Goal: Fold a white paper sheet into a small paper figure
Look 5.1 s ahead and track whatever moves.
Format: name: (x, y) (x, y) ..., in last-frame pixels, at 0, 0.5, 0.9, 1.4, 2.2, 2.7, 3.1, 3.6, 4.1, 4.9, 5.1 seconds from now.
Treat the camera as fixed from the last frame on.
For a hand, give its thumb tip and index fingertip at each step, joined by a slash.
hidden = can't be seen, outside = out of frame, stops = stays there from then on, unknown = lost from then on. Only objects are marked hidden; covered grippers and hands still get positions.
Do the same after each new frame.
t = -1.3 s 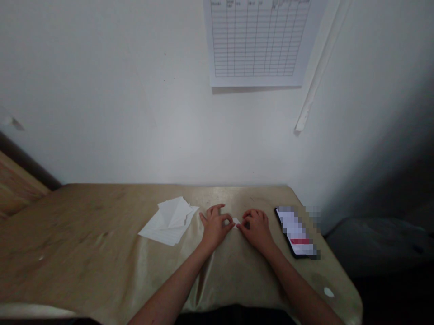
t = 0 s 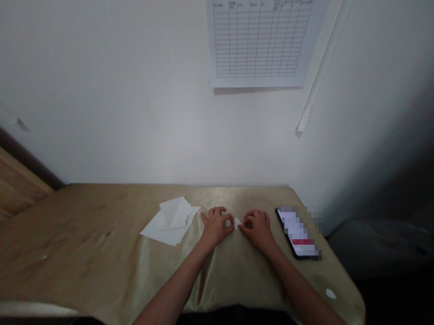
right hand: (240, 224)/(244, 227) (240, 224)/(244, 227) (239, 225)/(243, 226) (245, 228)/(243, 227) (252, 225)/(241, 224) (253, 228)/(235, 217) (251, 225)/(236, 219) (241, 221)/(238, 219) (243, 221)/(241, 221) (243, 224)/(241, 221) (242, 227)/(241, 222)

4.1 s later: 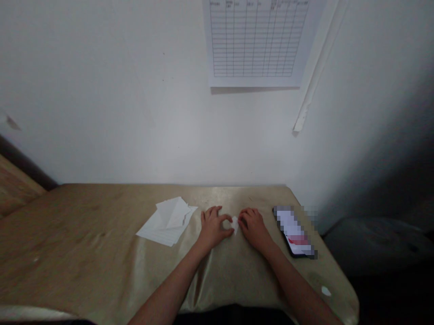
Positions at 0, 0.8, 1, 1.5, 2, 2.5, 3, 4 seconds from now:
left hand: (232, 231)/(232, 222) (232, 233)/(231, 222) (232, 234)/(231, 222) (229, 230)/(231, 222) (229, 224)/(232, 222) (229, 222)/(231, 220) (232, 231)/(231, 221) (229, 229)/(230, 222)
right hand: (240, 221)/(238, 221) (240, 224)/(238, 221) (239, 227)/(239, 222) (239, 232)/(239, 222) (241, 224)/(239, 222) (241, 220)/(239, 221) (239, 229)/(239, 221) (240, 229)/(239, 225)

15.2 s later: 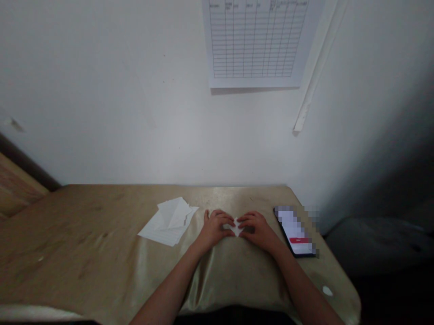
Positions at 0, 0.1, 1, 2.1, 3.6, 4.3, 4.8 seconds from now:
right hand: (241, 234)/(237, 229) (241, 234)/(237, 229) (242, 233)/(237, 229) (245, 229)/(238, 227) stops

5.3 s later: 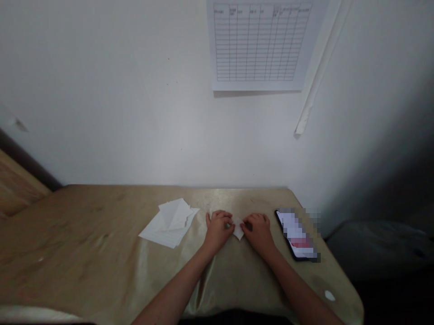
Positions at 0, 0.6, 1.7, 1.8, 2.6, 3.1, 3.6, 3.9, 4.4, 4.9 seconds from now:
left hand: (233, 226)/(234, 228) (235, 225)/(234, 225) (234, 227)/(234, 224) (234, 227)/(234, 225) (234, 227)/(235, 223) (238, 236)/(235, 223) (238, 241)/(235, 224) (239, 240)/(234, 226) (234, 230)/(233, 226) (235, 224)/(235, 224)

